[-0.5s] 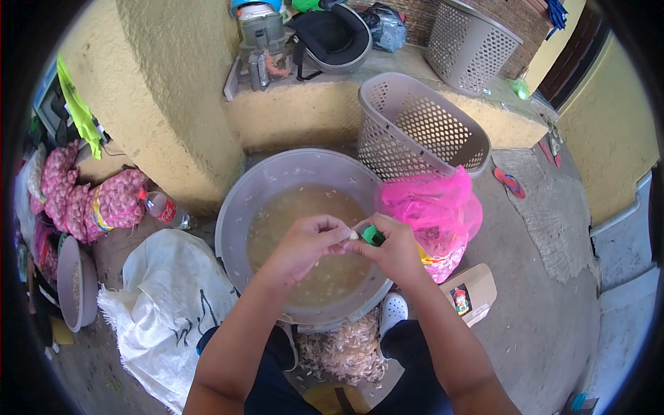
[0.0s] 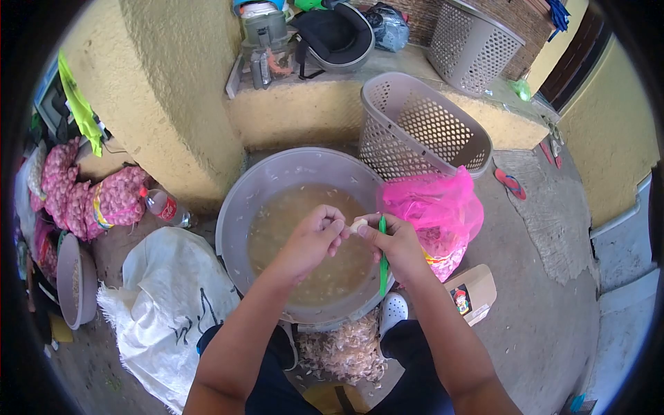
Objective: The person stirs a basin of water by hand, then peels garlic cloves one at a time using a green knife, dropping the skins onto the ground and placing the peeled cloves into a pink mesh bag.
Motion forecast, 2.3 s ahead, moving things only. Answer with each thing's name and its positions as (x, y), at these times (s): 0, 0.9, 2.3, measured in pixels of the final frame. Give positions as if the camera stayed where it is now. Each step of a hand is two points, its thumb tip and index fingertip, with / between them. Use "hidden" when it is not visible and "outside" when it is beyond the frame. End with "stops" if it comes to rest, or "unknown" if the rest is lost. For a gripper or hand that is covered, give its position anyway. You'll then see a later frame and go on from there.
left hand: (341, 222)/(346, 225) (349, 231)/(348, 233) (341, 241)/(335, 240)

